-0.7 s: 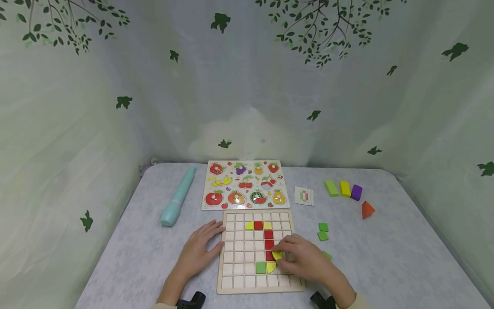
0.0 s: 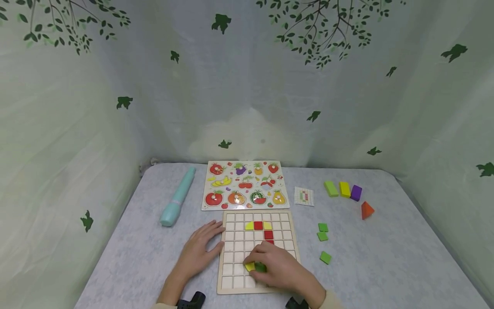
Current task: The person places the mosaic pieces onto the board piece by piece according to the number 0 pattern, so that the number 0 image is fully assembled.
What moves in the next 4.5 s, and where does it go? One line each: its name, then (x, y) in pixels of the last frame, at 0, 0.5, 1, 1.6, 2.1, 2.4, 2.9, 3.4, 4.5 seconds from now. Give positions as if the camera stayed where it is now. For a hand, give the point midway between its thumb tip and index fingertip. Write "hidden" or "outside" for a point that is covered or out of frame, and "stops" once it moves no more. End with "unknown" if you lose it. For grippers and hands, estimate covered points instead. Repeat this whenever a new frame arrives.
green square mosaic piece: (326, 257) (326, 257) (326, 257) (326, 257) (326, 257) (326, 256) (300, 244) (262, 248) (249, 257)
right hand: (239, 269) (239, 269) (240, 270) (277, 257) (309, 255) (314, 258) (289, 246) (253, 249) (268, 244)

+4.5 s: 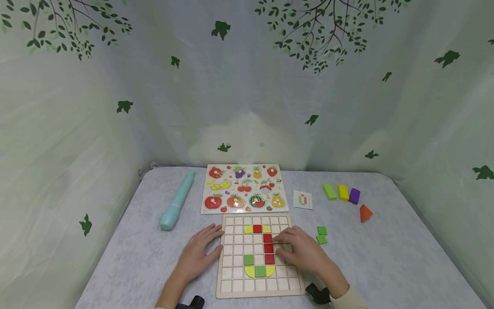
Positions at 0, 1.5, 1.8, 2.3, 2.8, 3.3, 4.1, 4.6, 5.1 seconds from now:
green square mosaic piece: (322, 239) (314, 237) (292, 237) (254, 248) (248, 250) stops
right hand: (267, 247) (303, 238) (281, 238) (244, 249) (245, 248) (242, 251) (302, 228) (314, 233) (308, 233)

